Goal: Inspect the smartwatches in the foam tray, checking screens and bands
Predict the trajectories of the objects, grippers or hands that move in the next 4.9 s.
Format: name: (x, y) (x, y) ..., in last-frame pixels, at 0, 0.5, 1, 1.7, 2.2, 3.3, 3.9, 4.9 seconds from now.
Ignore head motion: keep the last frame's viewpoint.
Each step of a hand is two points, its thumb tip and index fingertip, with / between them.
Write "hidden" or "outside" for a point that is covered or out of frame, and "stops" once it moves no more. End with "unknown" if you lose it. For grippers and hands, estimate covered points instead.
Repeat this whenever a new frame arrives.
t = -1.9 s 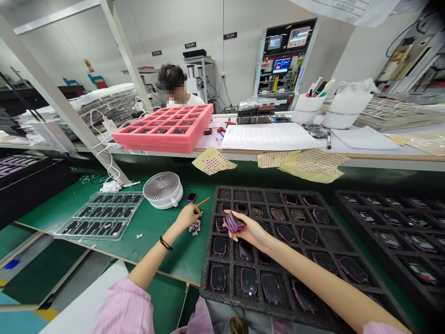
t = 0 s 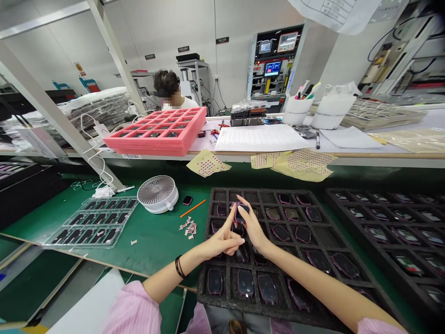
stack of purple smartwatches: (238, 214) (250, 209) (260, 205) (265, 211) (273, 204) (270, 207) stops
left hand: (246, 241)/(233, 208) (258, 222)/(263, 196) (262, 211)/(265, 197) (271, 223)/(270, 203) (253, 193)/(254, 192) (252, 200)/(256, 195) stops
right hand: (239, 207)/(237, 197) (256, 207)/(256, 194) (261, 206)/(259, 192) (263, 210)/(261, 205) (268, 200)/(268, 198) (265, 204)/(264, 200) stops

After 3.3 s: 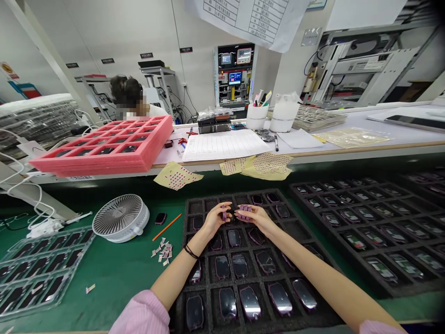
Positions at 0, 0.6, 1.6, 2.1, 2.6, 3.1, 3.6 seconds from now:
stack of purple smartwatches: (245, 213) (245, 213) (242, 213) (243, 213) (238, 209) (229, 208) (228, 200)
single purple smartwatch: (225, 215) (225, 215) (223, 215) (223, 215) (196, 202) (197, 207) (197, 207)
left hand: (227, 209)/(230, 204) (227, 210)/(230, 204) (226, 210)/(230, 203) (227, 209)/(230, 203) (199, 205)/(201, 195) (227, 218)/(228, 196) (233, 206)/(233, 192)
right hand: (239, 212)/(239, 207) (239, 212)/(238, 207) (238, 213)/(237, 207) (238, 213)/(237, 208) (232, 209)/(230, 204) (225, 208)/(224, 206) (235, 188)/(232, 192)

